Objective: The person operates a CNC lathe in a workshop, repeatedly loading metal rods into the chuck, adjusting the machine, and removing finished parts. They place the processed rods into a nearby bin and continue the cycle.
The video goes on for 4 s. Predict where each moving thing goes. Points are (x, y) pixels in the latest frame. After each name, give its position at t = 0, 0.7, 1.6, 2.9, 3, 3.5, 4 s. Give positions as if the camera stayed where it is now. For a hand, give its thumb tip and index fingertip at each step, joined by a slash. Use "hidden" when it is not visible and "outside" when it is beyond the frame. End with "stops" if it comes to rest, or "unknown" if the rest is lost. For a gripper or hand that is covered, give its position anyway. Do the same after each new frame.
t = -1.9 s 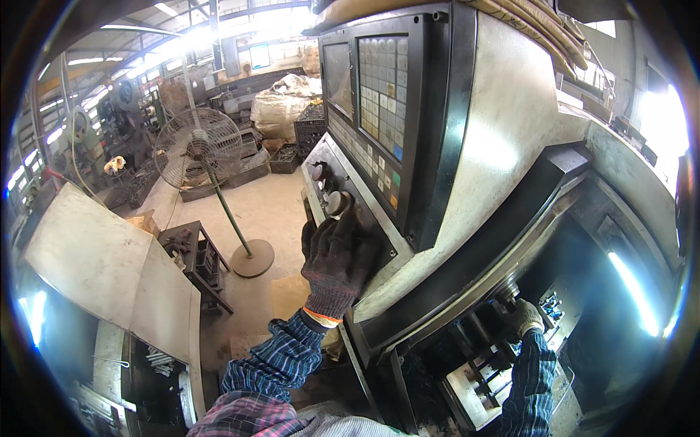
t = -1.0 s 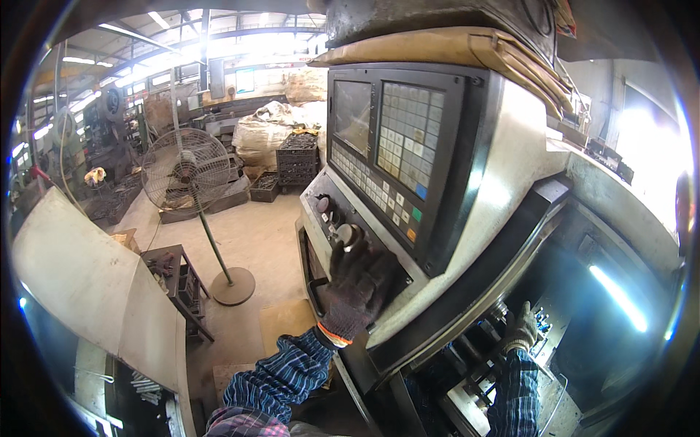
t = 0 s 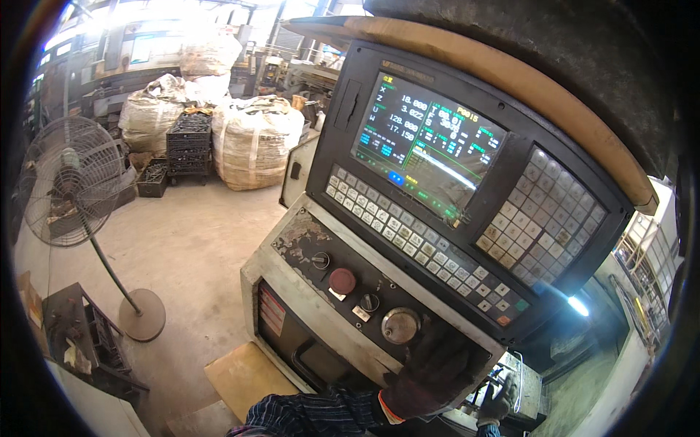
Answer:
left hand: (469, 373)/(480, 350) (468, 372)/(480, 351) (458, 380)/(475, 358) outside outside unknown
right hand: (486, 384)/(502, 374) (476, 431)/(493, 422) outside unknown

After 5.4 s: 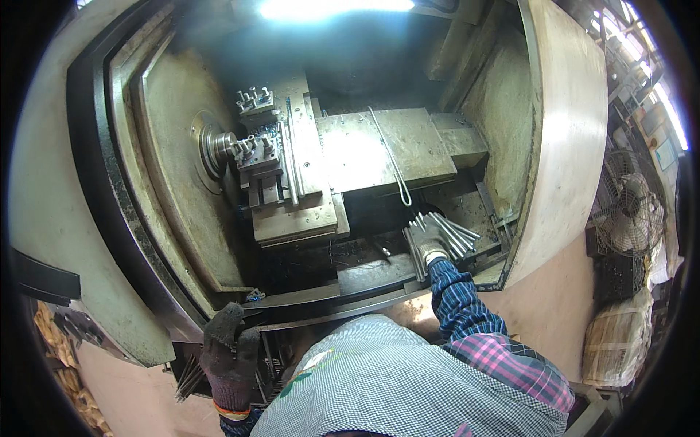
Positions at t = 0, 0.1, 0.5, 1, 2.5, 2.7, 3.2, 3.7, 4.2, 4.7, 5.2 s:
steel rod with machined tip: hidden hidden hidden hidden (201, 132) (201, 132) (222, 142) (235, 148) (164, 44) (92, 393) (92, 357)
plain steel rod: hidden hidden hidden hidden (359, 159) (353, 139) (330, 141) (323, 135) (326, 129) (256, 132) (252, 138)
left hand: (246, 333)/(234, 311) (244, 337)/(233, 315) (244, 342)/(229, 321) (253, 322)/(239, 302) (238, 201)/(226, 173) (264, 162)/(253, 142) (238, 132)/(228, 128) (286, 134)/(284, 133) (177, 53)/(170, 31) (77, 369)/(73, 350) (83, 342)/(78, 332)
right hand: (411, 227)/(422, 220) (416, 225)/(429, 218) (419, 216)/(425, 211) (413, 216)/(418, 216) (341, 109)/(350, 115) (334, 83)/(336, 88) (309, 156)/(305, 150) (304, 159)/(302, 149) (304, 152)/(303, 146) (279, 134)/(286, 127) (274, 134)/(279, 130)

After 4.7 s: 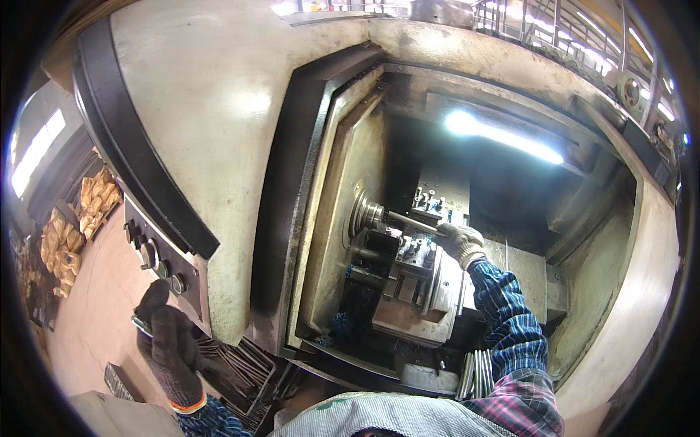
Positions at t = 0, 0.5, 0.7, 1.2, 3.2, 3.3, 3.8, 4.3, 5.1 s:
steel rod with machined tip: (142, 326) (154, 289) (167, 274) (180, 288) (207, 421) (202, 434) hidden hidden hidden
left hand: (157, 310)/(156, 286) (161, 278)/(157, 264) (172, 271)/(160, 253) (178, 277)/(160, 262) (212, 428)/(197, 411) outside/(191, 424) unknown
right hand: (434, 237)/(440, 232) (427, 232)/(431, 230) (424, 234)/(424, 229) (445, 229)/(449, 226) (368, 239)/(370, 203) (336, 274)/(339, 223) outside unknown

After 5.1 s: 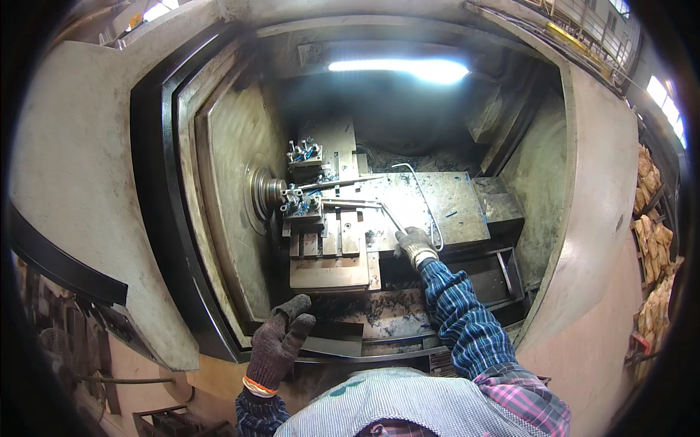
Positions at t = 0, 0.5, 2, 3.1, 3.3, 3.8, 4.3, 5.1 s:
steel rod with machined tip: (394, 220) (396, 240) (423, 322) (423, 284) (385, 237) (294, 191) (292, 193) (275, 194)
left hand: (309, 318)/(303, 304) (303, 313)/(301, 297) (294, 191)/(282, 183) (393, 193)/(390, 170) (318, 239)/(301, 204) (114, 319)/(94, 310) (120, 323)/(104, 319) (125, 313)/(104, 313)
right hand: (399, 235)/(403, 237) (408, 258)/(413, 256) (431, 348)/(434, 341) (424, 316)/(429, 309) (401, 269)/(402, 261) (319, 191)/(324, 186) (307, 198)/(309, 190) (279, 211)/(287, 197)

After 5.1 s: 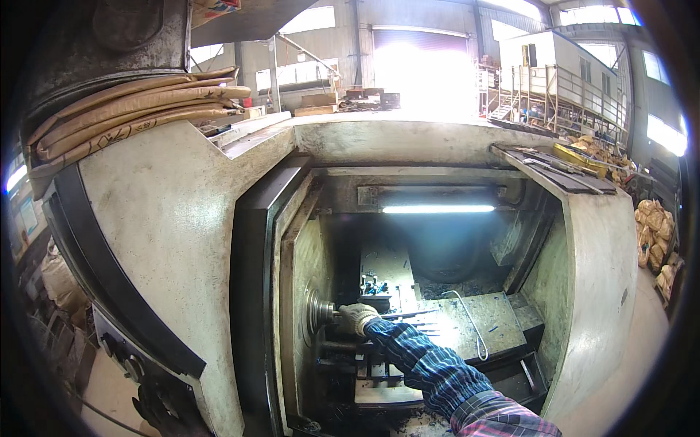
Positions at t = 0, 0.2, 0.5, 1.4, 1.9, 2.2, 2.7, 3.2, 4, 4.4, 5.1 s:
bunch of machined steel rods: (418, 328) (418, 328) (418, 328) (418, 328) (403, 340) (394, 347) (441, 402) outside hidden hidden hidden
left hand: (179, 389)/(153, 381) (172, 391)/(150, 381) (178, 395)/(159, 388) (179, 392)/(160, 383) (173, 397)/(162, 382) (250, 435)/(240, 419) (304, 428)/(308, 414) (431, 419)/(441, 401) (567, 373)/(578, 361) (562, 371)/(573, 359) (563, 367)/(576, 356)
right hand: (337, 329)/(344, 317) (338, 330)/(342, 317) (338, 329)/(342, 317) (419, 342)/(402, 315) (408, 344)/(403, 327) (421, 360)/(420, 345) (435, 432)/(439, 424) outside unknown

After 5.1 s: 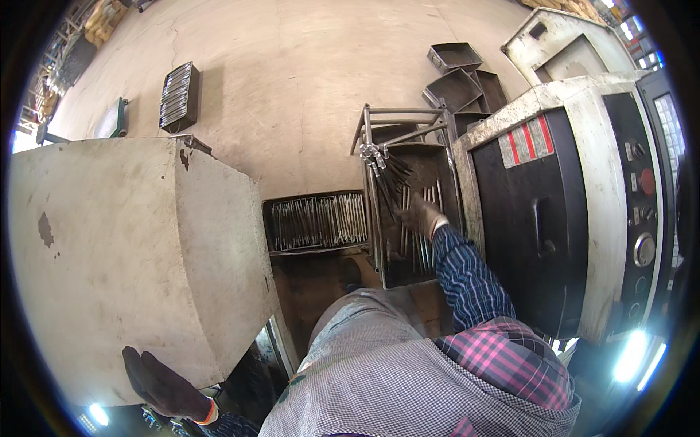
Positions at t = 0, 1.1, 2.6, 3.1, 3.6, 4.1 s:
plain steel rod: hidden hidden (555, 341) (538, 381) (551, 395) (562, 386)
left hand: (141, 357)/(124, 350) (150, 353)/(130, 345) (567, 362)/(581, 354) (578, 371)/(587, 368) (564, 393)/(574, 388) (557, 380)/(559, 369)
right hand: (416, 194)/(408, 203) (433, 355)/(433, 352) (541, 346)/(544, 341) (520, 388)/(528, 382) (526, 400)/(533, 399) (551, 400)/(558, 393)

